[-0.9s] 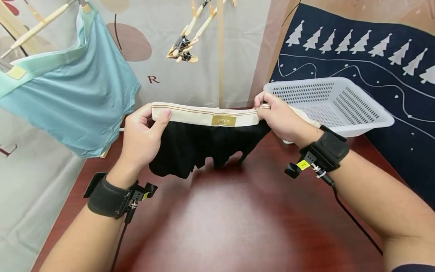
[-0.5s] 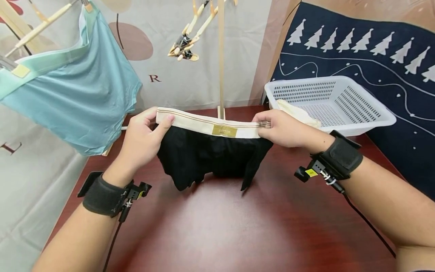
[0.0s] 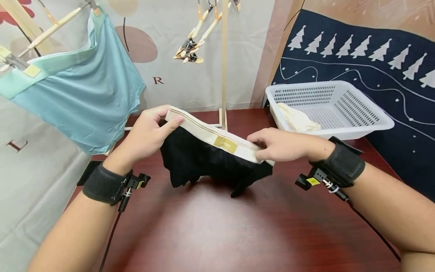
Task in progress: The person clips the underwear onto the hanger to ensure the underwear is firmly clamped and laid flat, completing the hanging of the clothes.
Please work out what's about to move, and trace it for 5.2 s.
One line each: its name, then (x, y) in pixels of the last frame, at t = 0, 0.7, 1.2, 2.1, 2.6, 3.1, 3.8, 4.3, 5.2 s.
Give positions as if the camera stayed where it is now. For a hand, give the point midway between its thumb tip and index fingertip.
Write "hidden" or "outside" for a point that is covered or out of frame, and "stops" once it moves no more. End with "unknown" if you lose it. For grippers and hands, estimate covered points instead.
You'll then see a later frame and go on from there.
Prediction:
black boxer briefs with cream waistband: (212, 157) (216, 155) (225, 134) (214, 115) (221, 152) (225, 175) stops
left hand: (185, 119) (200, 115) (212, 128) (171, 98) (188, 163) (191, 210) (189, 214) (188, 215) (190, 174)
right hand: (254, 153) (213, 121) (221, 99) (251, 89) (264, 158) (280, 207) (266, 203) stops

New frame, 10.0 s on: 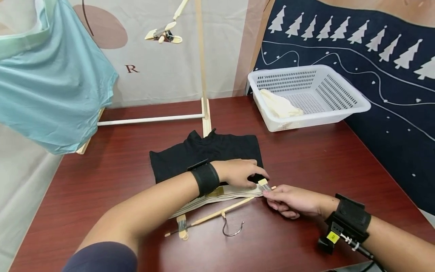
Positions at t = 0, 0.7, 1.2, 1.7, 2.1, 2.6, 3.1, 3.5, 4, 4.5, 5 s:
black boxer briefs with cream waistband: (207, 155) (207, 152) (207, 150) (205, 146) (205, 148) (202, 148) (189, 159) (189, 159) (190, 173) (187, 165) (182, 161)
wooden clip hanger: (223, 212) (223, 211) (223, 212) (224, 215) (224, 216) (223, 217) (224, 219) (221, 221) (226, 225) (224, 219) (224, 218)
left hand: (264, 185) (259, 184) (256, 177) (256, 175) (258, 178) (259, 180) (253, 170) (197, 178) (166, 215) (167, 214) (164, 205)
right hand: (274, 204) (274, 202) (276, 202) (277, 201) (275, 200) (272, 205) (270, 200) (219, 209) (201, 234) (190, 224) (181, 218)

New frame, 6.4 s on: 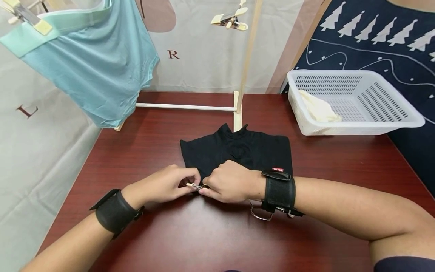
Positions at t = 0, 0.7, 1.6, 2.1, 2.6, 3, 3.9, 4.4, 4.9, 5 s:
black boxer briefs with cream waistband: (237, 154) (233, 150) (238, 161) (237, 161) (215, 147) (145, 103) (131, 53) (121, 53) stops
wooden clip hanger: (249, 202) (245, 200) (247, 203) (246, 201) (198, 129) (138, 49) outside outside stops
left hand: (196, 191) (197, 192) (215, 202) (215, 199) (165, 142) (106, 68) outside (227, 111) (238, 135) (236, 134)
right hand: (210, 194) (227, 182) (247, 54) (248, 61) (248, 61) (248, 61) (249, 61) (249, 57) (308, 79) (308, 92)

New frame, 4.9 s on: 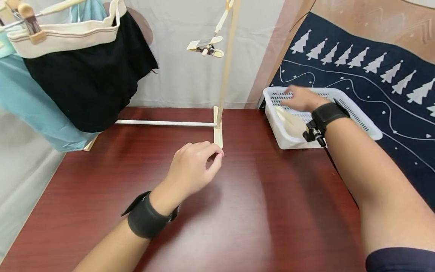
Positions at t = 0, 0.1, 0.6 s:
right hand: (283, 96) (284, 109) unknown

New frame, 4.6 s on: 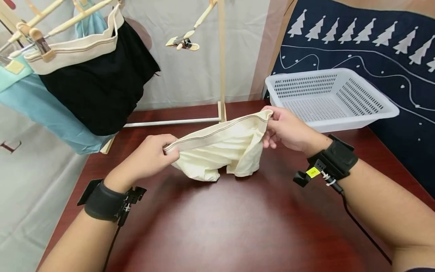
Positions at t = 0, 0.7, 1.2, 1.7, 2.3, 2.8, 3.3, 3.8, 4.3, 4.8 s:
cream boxer briefs: (221, 147) (206, 135) (201, 115) (203, 118) (208, 161) (212, 156) (204, 125) (209, 101) (217, 155) (218, 162)
left hand: (174, 153) (151, 121) (143, 97) (161, 126) (185, 200) (173, 171) (157, 114) (161, 96) (177, 187) (194, 188)
right hand: (261, 124) (250, 114) (246, 82) (247, 108) (255, 179) (261, 155) (256, 98) (261, 79) (267, 166) (257, 178)

